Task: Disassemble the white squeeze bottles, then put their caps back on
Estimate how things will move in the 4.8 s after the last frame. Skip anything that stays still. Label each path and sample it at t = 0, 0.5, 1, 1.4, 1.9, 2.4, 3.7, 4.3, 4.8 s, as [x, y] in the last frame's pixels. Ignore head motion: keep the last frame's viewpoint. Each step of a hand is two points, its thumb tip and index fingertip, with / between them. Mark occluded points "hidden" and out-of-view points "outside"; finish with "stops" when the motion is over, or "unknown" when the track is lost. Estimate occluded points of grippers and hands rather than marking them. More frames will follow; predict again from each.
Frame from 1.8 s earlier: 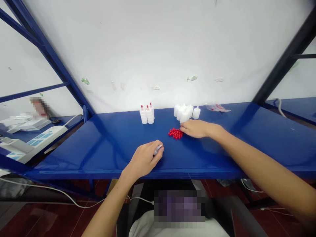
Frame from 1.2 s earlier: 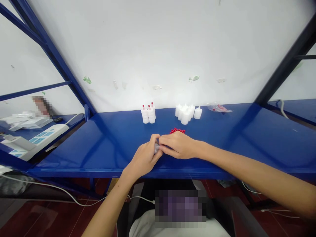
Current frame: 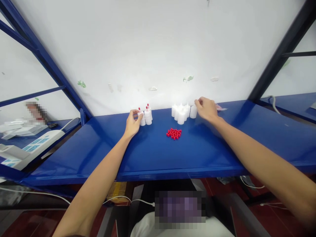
white squeeze bottle: [142, 118] [140, 125] [150, 145] [154, 150] [155, 148] stops
small red cap: [139, 109] [142, 117] [160, 138] [160, 143] [174, 128] hidden hidden hidden hidden
left hand: [143, 114]/[140, 112] [145, 124]/[140, 120] [155, 146]/[155, 143] [159, 150]/[158, 150] [161, 149]/[159, 148] stops
right hand: [197, 101]/[198, 105] [171, 122]/[177, 128] [158, 142]/[161, 139] [158, 143]/[166, 148] [174, 126]/[180, 132] [176, 125]/[182, 131] [182, 129]/[178, 130] [178, 127]/[180, 131] [178, 127]/[182, 132]

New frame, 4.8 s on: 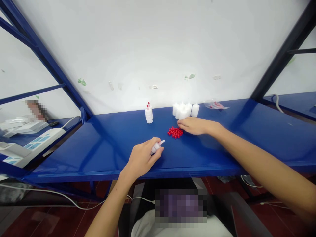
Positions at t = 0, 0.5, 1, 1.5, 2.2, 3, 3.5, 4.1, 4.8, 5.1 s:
white squeeze bottle: [156, 147] [155, 147] [195, 108] [193, 114] hidden hidden hidden hidden hidden hidden
small red cap: hidden hidden [161, 145] [161, 145] [161, 145] [176, 121] hidden hidden hidden hidden
left hand: [162, 148]/[161, 146] [161, 148]/[161, 144] [162, 148]/[155, 153] [162, 148]/[155, 153] [162, 148]/[156, 152] [160, 147]/[162, 147] stops
right hand: [179, 126]/[183, 131] [162, 142]/[164, 142] [196, 100]/[199, 108] [193, 108]/[197, 114] [176, 127]/[178, 130] [177, 123]/[181, 126] [178, 125]/[182, 130] [174, 125]/[179, 132] [178, 123]/[185, 131] [175, 125]/[181, 132]

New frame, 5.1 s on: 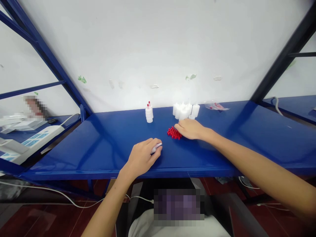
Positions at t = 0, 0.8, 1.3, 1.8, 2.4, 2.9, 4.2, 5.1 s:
white squeeze bottle: [155, 148] [155, 148] [196, 110] [192, 114] hidden hidden hidden hidden
small red cap: hidden hidden hidden [155, 145] [155, 143] [169, 127] hidden hidden
left hand: [160, 147]/[161, 147] [161, 150]/[160, 135] [155, 142]/[152, 151] [151, 141]/[153, 149] [152, 146]/[155, 148] [155, 149]/[161, 148] [158, 148]/[162, 147] [158, 144]/[159, 148]
right hand: [175, 125]/[181, 133] [159, 149]/[162, 150] [200, 99]/[201, 104] [193, 110]/[195, 113] [170, 131]/[169, 129] [168, 127]/[176, 135] [177, 123]/[179, 128] [165, 144]/[167, 141]

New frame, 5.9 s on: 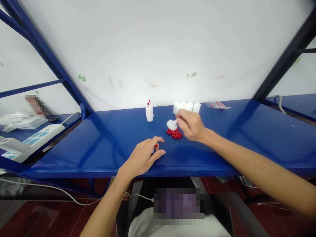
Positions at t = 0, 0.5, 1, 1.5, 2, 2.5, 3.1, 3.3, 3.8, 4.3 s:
white squeeze bottle: [172, 124] [195, 110] [193, 113] [193, 114] [193, 114] hidden hidden hidden hidden hidden
white squeeze bottle: [154, 149] [154, 153] [155, 147] [156, 147] [155, 145] [155, 149] [155, 149] [156, 148] [156, 144] [196, 108]
small red cap: [157, 147] [159, 151] [159, 143] [160, 141] [165, 134] hidden hidden hidden hidden hidden
left hand: [164, 150]/[164, 145] [163, 155]/[165, 153] [161, 149]/[165, 139] [163, 148]/[160, 151] [161, 146]/[162, 146] [165, 150]/[161, 149] [165, 150]/[161, 149] [164, 149]/[162, 147] [164, 149]/[162, 141] [158, 144]/[161, 137]
right hand: [178, 120]/[177, 123] [199, 101]/[199, 105] [192, 104]/[194, 109] [159, 145]/[162, 145] [165, 134]/[174, 140] [179, 124]/[183, 127] [177, 125]/[182, 131] [176, 124]/[181, 131] [161, 141]/[164, 144] [202, 101]/[201, 105]

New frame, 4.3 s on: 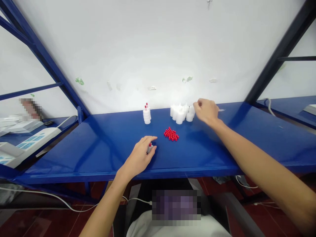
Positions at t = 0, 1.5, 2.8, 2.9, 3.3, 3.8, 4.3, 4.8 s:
white squeeze bottle: [150, 149] [154, 148] [154, 146] [154, 146] [155, 146] [156, 146] [155, 146] [152, 145]
small red cap: [150, 145] [153, 144] [159, 142] [159, 142] [160, 142] [159, 142] [161, 142] [163, 131]
left hand: [155, 146]/[158, 139] [159, 149]/[156, 146] [160, 149]/[159, 148] [160, 149]/[159, 148] [160, 149]/[159, 148] [160, 148]/[159, 147] [161, 150]/[159, 146] [157, 149]/[159, 148]
right hand: [197, 104]/[196, 108] [191, 105]/[191, 106] [191, 109]/[190, 110] [190, 109]/[190, 110] [191, 108]/[190, 109] [190, 110]/[188, 106] [182, 114]/[180, 114] [162, 133]/[170, 139]

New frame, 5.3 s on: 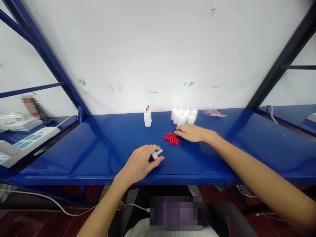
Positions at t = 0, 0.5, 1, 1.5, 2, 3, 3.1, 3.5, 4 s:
white squeeze bottle: [156, 155] [155, 155] [154, 147] [192, 117] [190, 119] stops
white squeeze bottle: [148, 120] [148, 120] [148, 120] [148, 119] [147, 121] [153, 154] stops
small red cap: [147, 109] [147, 109] [147, 109] [147, 109] [146, 111] [159, 146] [164, 136] [181, 133] [176, 134]
left hand: [162, 158]/[161, 153] [162, 158]/[161, 152] [163, 150]/[160, 140] [149, 114]/[142, 108] [149, 118]/[146, 115] [155, 155]/[156, 156] [155, 153]/[158, 152] [158, 153]/[159, 149] [158, 153]/[159, 148]
right hand: [175, 132]/[180, 137] [178, 133]/[180, 137] [162, 144]/[166, 146] [195, 105]/[196, 109] [194, 108]/[196, 113] [159, 146]/[165, 151] [163, 136]/[171, 143] [181, 133]/[185, 134] [181, 134]/[178, 134]

